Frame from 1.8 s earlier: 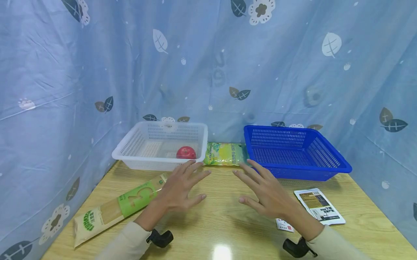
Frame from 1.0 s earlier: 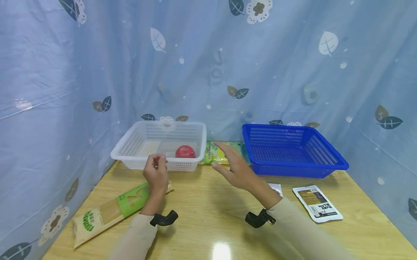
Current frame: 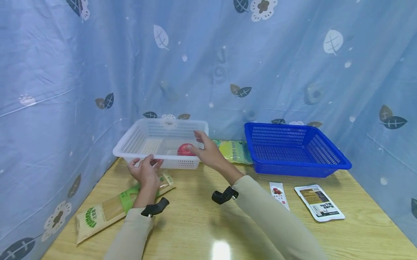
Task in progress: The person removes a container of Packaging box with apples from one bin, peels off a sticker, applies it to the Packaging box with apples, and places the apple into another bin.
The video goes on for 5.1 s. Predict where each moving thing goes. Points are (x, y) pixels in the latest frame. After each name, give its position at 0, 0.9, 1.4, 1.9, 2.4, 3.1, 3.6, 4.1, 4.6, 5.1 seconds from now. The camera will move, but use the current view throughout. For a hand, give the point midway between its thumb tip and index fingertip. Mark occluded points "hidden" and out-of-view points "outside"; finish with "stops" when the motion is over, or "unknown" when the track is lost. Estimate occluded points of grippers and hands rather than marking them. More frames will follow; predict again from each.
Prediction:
clear plastic box with a red apple: (179, 149) (178, 149) (177, 149) (174, 148) (172, 146) (176, 140) (178, 134) (192, 136) (203, 144) (214, 151)
right hand: (190, 138) (188, 135) (185, 142) (184, 148) (185, 140) (189, 131) (195, 125) (212, 127) (226, 134) (237, 142)

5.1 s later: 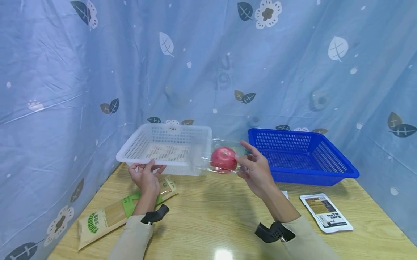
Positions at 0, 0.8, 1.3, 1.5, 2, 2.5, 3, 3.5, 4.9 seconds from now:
clear plastic box with a red apple: (216, 157) (229, 172) (231, 185) (231, 188) (231, 193) (232, 196) stops
left hand: (145, 159) (145, 160) (145, 159) (145, 159) (145, 159) (146, 161) (149, 164) (177, 171) (210, 187)
right hand: (240, 148) (254, 166) (255, 177) (255, 180) (253, 188) (253, 191) (258, 189) (267, 191) (283, 202)

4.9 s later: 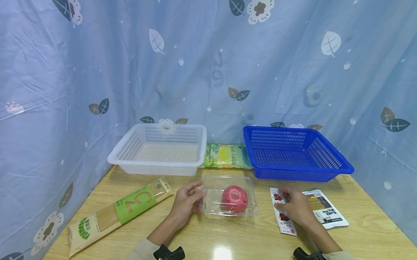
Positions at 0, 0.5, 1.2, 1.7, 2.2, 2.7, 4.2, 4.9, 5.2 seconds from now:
white fruit sticker with red picture: (278, 198) (279, 200) (280, 201) (279, 195) (275, 193) (266, 187) (230, 187) (227, 192) (227, 192)
right hand: (279, 200) (279, 204) (280, 203) (279, 195) (277, 191) (266, 186) (231, 187) (228, 191) (228, 192)

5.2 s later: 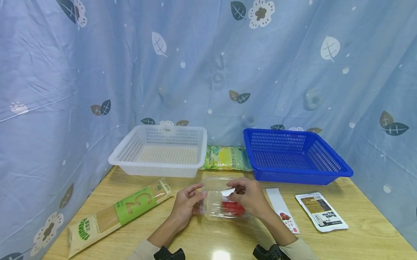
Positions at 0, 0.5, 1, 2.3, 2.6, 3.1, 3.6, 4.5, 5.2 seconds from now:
right hand: (229, 193) (229, 193) (229, 194) (230, 193) (232, 192) (235, 183) (281, 160) (318, 173) (317, 172)

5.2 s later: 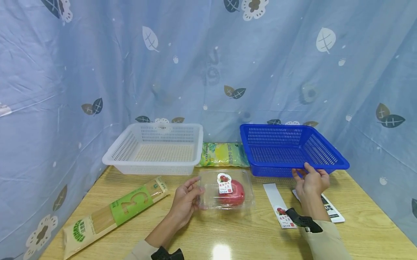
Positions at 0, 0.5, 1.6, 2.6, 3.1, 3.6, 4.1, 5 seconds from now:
clear plastic box with a red apple: (225, 190) (227, 178) (247, 154) (278, 142) (274, 149) (273, 151) (272, 152) (272, 155)
white fruit sticker with red picture: (224, 183) (226, 171) (244, 148) (277, 137) (276, 145) (275, 149) (276, 150) (273, 153)
left hand: (202, 184) (204, 173) (222, 150) (257, 138) (260, 141) (262, 150) (262, 150) (245, 145)

